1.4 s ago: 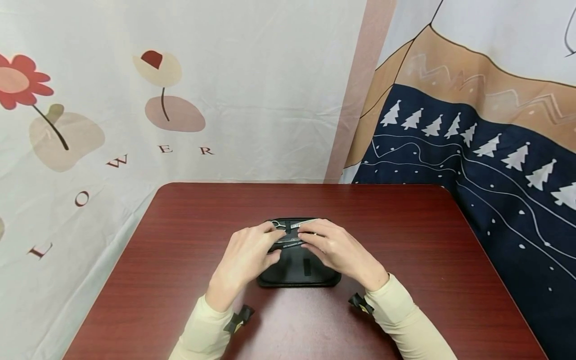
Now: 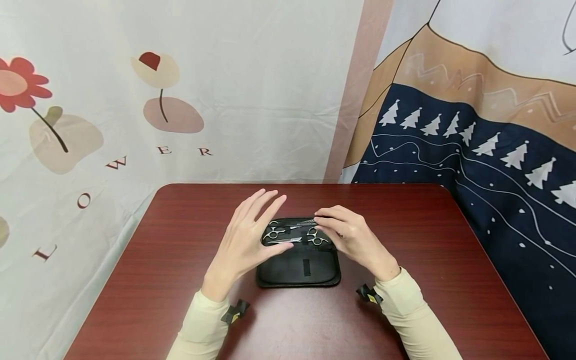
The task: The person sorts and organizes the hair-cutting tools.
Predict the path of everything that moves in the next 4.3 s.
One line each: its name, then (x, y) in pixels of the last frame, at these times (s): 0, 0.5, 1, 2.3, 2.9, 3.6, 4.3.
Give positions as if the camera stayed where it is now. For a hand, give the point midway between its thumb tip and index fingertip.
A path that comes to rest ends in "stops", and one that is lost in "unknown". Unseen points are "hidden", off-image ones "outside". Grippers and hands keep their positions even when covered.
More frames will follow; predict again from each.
left hand: (280, 223) (278, 222) (277, 221) (273, 223) (272, 228) stops

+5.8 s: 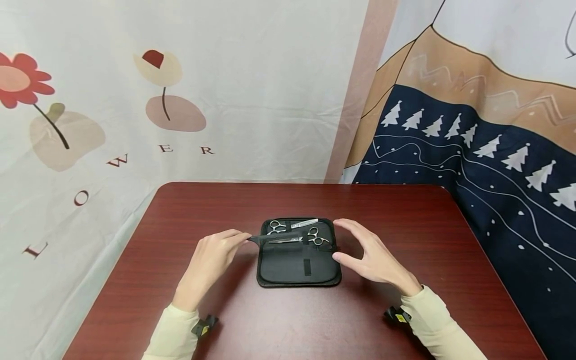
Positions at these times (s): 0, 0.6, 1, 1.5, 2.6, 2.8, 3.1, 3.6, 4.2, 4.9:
black tail comb: (266, 238) (264, 251) (263, 258) (263, 263) (271, 270) (272, 271) (273, 270) (278, 268) (290, 268) (299, 267)
left hand: (238, 241) (237, 253) (241, 259) (241, 264) (249, 274) (250, 275) (251, 271) (255, 267) (269, 269) (281, 268)
right hand: (326, 239) (326, 262) (325, 269) stops

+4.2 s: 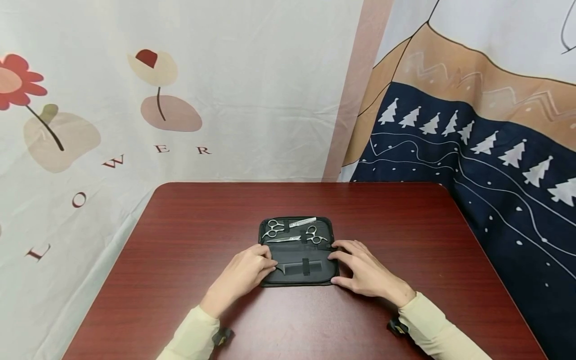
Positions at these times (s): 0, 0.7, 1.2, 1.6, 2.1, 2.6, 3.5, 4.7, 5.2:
black tail comb: (288, 267) (298, 266) stops
left hand: (267, 268) (279, 267) (283, 267) (283, 268) (283, 267) (269, 243) (258, 224) (257, 221) (255, 220)

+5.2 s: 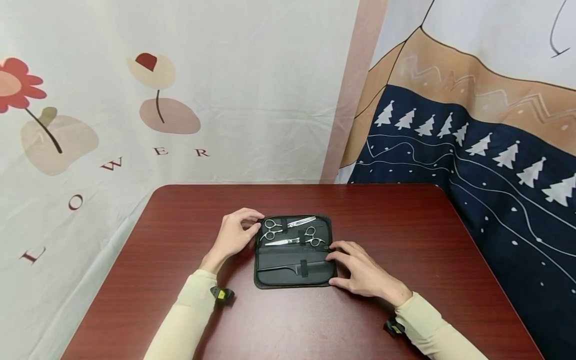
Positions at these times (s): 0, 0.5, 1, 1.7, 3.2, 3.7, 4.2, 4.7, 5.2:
black zippered tool case: (295, 252) (295, 254) (295, 258) (296, 266) stops
left hand: (253, 221) (250, 227) (252, 238) (249, 254) (252, 285) (270, 270) stops
right hand: (320, 272) (320, 272) (321, 272) (326, 273) (329, 273) (329, 273) (329, 273) (329, 272) (333, 261)

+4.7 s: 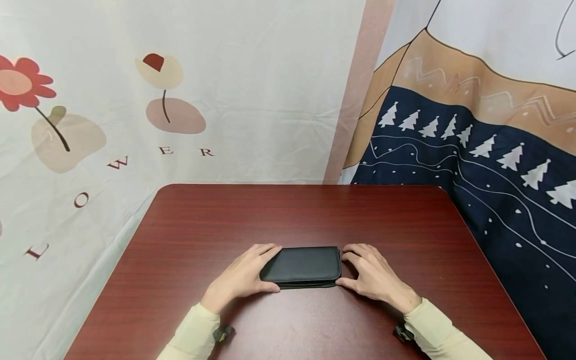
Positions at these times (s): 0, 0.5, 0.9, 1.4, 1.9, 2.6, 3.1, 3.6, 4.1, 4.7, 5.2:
right hand: (332, 272) (336, 261) (332, 253) (329, 252) (332, 253) (338, 258) (341, 266) (342, 279) (336, 291) (324, 297) (313, 298)

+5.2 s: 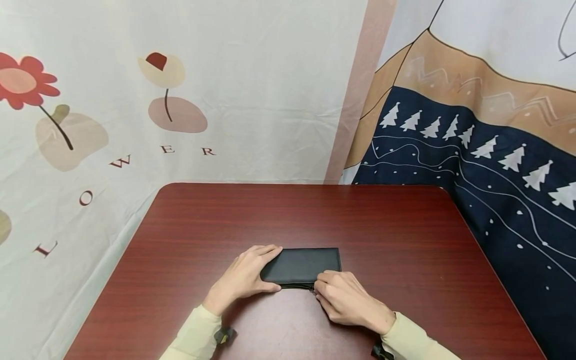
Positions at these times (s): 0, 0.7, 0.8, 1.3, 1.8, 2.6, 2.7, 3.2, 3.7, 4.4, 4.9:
right hand: (313, 297) (299, 297) (299, 297) (294, 299) (297, 287) (307, 270) stops

